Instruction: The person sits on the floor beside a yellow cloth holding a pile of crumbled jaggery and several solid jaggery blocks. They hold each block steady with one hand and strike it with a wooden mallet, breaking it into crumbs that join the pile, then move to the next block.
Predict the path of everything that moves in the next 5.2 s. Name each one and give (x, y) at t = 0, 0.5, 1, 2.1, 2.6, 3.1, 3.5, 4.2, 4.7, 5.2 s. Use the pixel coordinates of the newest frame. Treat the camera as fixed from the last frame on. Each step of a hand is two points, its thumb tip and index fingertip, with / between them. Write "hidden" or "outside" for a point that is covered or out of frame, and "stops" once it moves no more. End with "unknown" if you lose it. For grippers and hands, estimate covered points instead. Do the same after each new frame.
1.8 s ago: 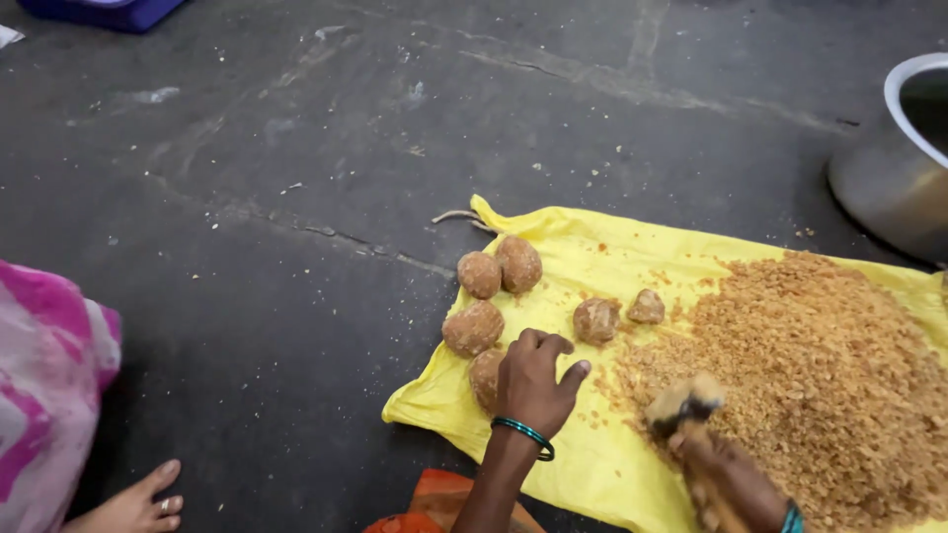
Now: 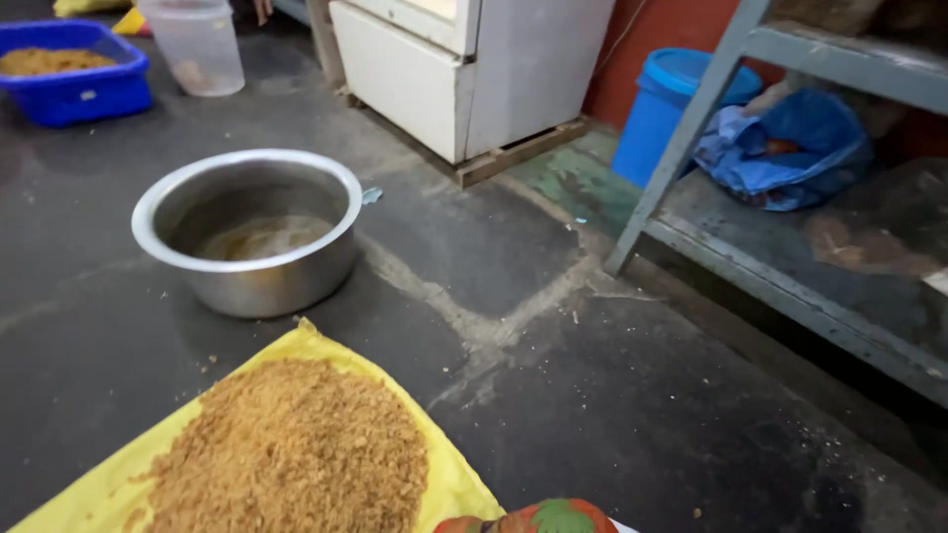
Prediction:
left hand: (386, 470)/(368, 402) outside outside outside outside outside outside outside outside outside
right hand: (472, 491)/(456, 506) outside outside outside outside outside outside outside outside outside

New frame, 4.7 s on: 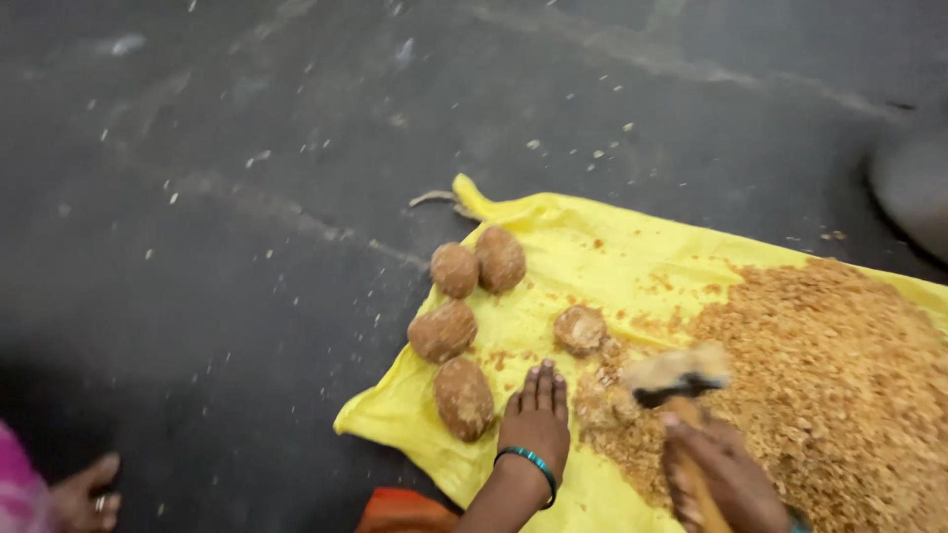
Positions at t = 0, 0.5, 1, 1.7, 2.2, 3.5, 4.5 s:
wooden-handled mallet: (681, 409) (719, 430) (713, 438) (662, 411) (676, 393) (807, 433) (738, 403)
left hand: (554, 435)/(556, 376) (550, 432)/(555, 371) (545, 452)/(558, 366) (550, 446)/(556, 370) (552, 451)/(558, 373) (625, 429)/(617, 402) (566, 345)/(581, 381)
right hand: (665, 427)/(659, 429) (693, 450)/(682, 451) (679, 447)/(686, 477) (647, 421)/(647, 433) (667, 396)/(661, 415) (788, 446)/(768, 465) (722, 417)/(710, 420)

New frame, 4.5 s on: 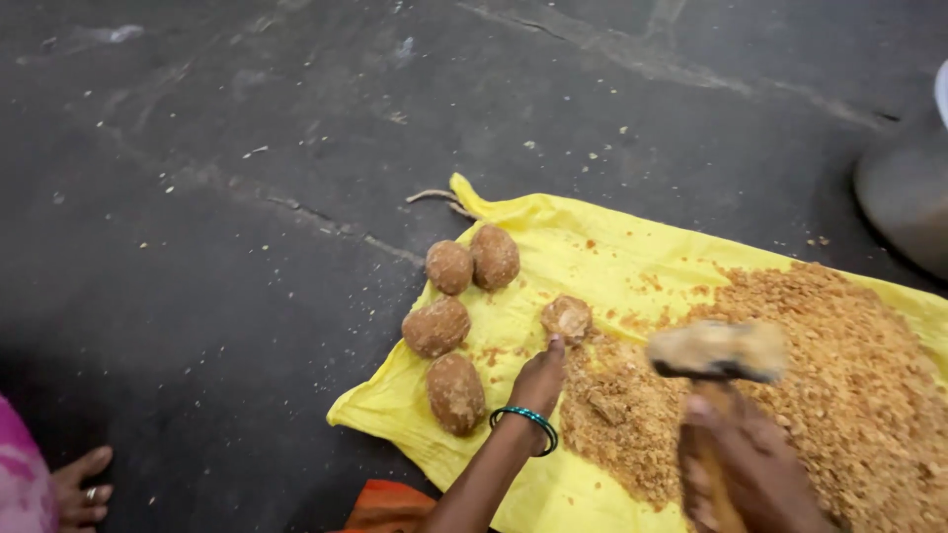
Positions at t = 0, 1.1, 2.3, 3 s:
wooden-handled mallet: (714, 391) (645, 444) (705, 435) (598, 404)
left hand: (554, 337)/(568, 372) (539, 375)/(536, 405) (504, 345)/(532, 363) (513, 337)/(536, 349)
right hand: (698, 404)/(688, 407) (647, 450)/(647, 470) (699, 442)/(687, 468) (587, 400)/(596, 418)

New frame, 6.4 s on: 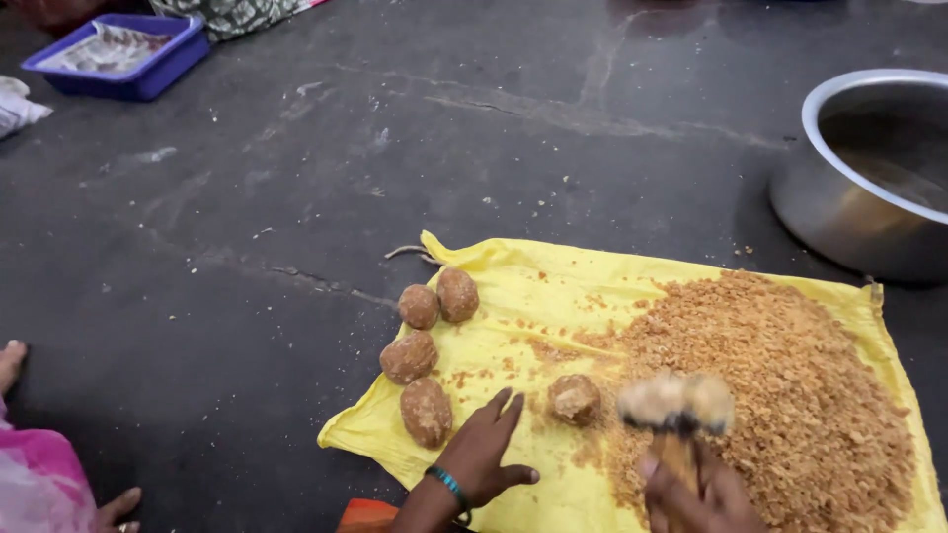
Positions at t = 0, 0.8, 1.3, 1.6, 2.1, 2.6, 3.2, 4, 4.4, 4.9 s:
wooden-handled mallet: (674, 441) (659, 355) (690, 357) (635, 403) (632, 411) (650, 423) (654, 404) (654, 440) (676, 419) (681, 439)
round jaggery block with pale patch: (573, 398) (564, 407) (562, 410) (525, 395) stops
left hand: (536, 478)/(518, 394) (522, 381)/(550, 396) (523, 373)/(545, 394) (498, 363)/(517, 384) (496, 361)/(512, 382) (504, 356)/(517, 378) (502, 363)/(513, 381) (508, 363)/(524, 381) (504, 361)/(530, 375) (490, 359)/(517, 376)
right hand: (648, 440)/(649, 437) (639, 359)/(622, 383) (668, 363)/(667, 384) (623, 395)/(622, 407) (630, 401)/(624, 423) (647, 410)/(641, 427) (647, 391)/(639, 407) (636, 431)/(636, 452) (653, 419)/(658, 440) (657, 434)/(662, 475)

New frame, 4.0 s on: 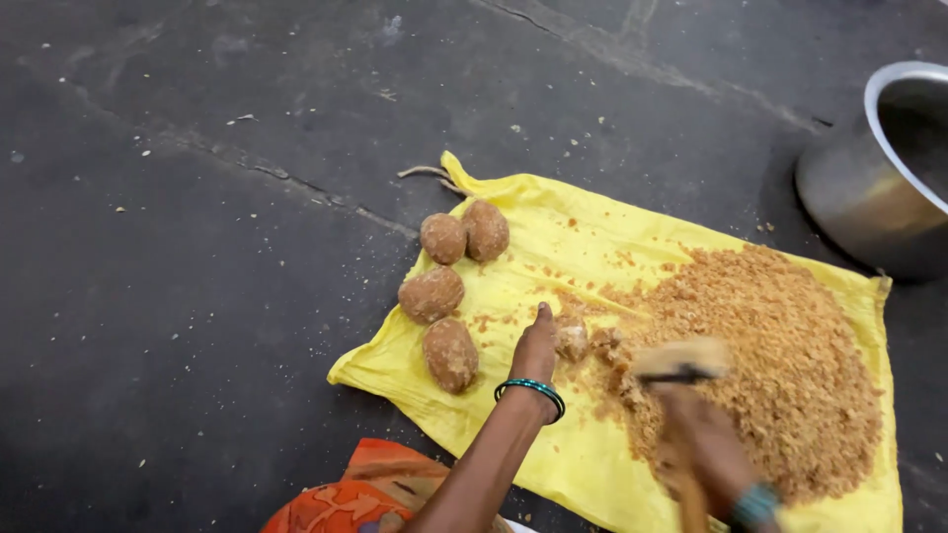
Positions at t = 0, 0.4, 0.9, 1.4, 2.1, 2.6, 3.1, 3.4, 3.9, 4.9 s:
wooden-handled mallet: (680, 394) (718, 379) (715, 396) (734, 397) (656, 401) (673, 412) (660, 359) (692, 340) (668, 334) (726, 291)
left hand: (539, 305)/(541, 323) (534, 302)/(548, 318) (518, 298)/(540, 318) (515, 285)/(541, 308) (509, 288)/(536, 308) (516, 286)/(542, 308) (517, 292)/(540, 317) (521, 285)/(544, 308) (517, 284)/(540, 310) (509, 281)/(528, 300)
right hand: (664, 385)/(657, 403) (697, 377)/(691, 396) (692, 390)/(688, 427) (710, 384)/(701, 415) (649, 389)/(640, 407) (677, 395)/(664, 410) (655, 343)/(645, 354) (663, 335)/(664, 359) (642, 332)/(646, 356) (701, 287)/(700, 314)

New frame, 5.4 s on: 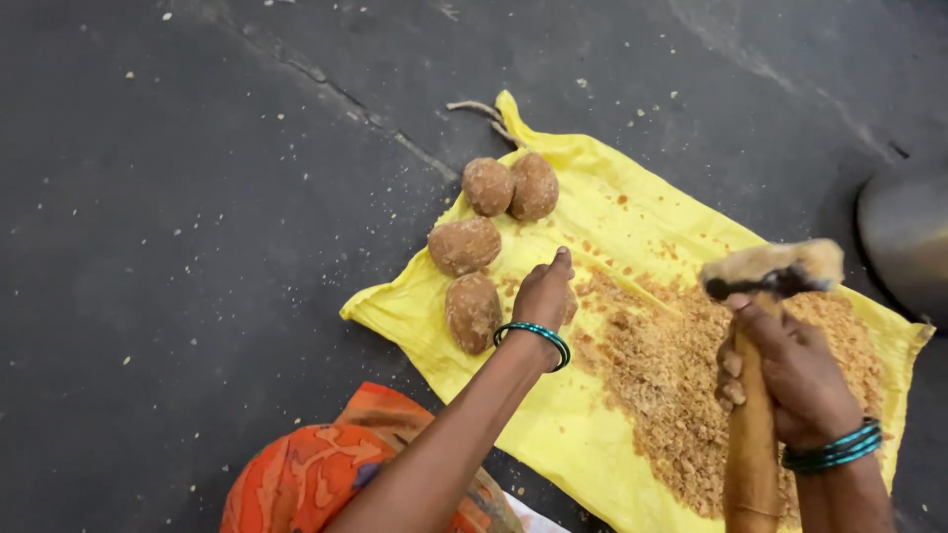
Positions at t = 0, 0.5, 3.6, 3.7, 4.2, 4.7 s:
wooden-handled mallet: (763, 311) (724, 322) (775, 392) (763, 394) (690, 405) (691, 400)
left hand: (558, 254)/(571, 276) (552, 249)/(575, 273) (554, 479)/(571, 444) (578, 445)/(580, 432) (522, 461)/(551, 403) (525, 458)/(524, 426)
right hand: (735, 302)/(724, 316) (700, 315)/(693, 331) (696, 455)/(721, 435) unknown

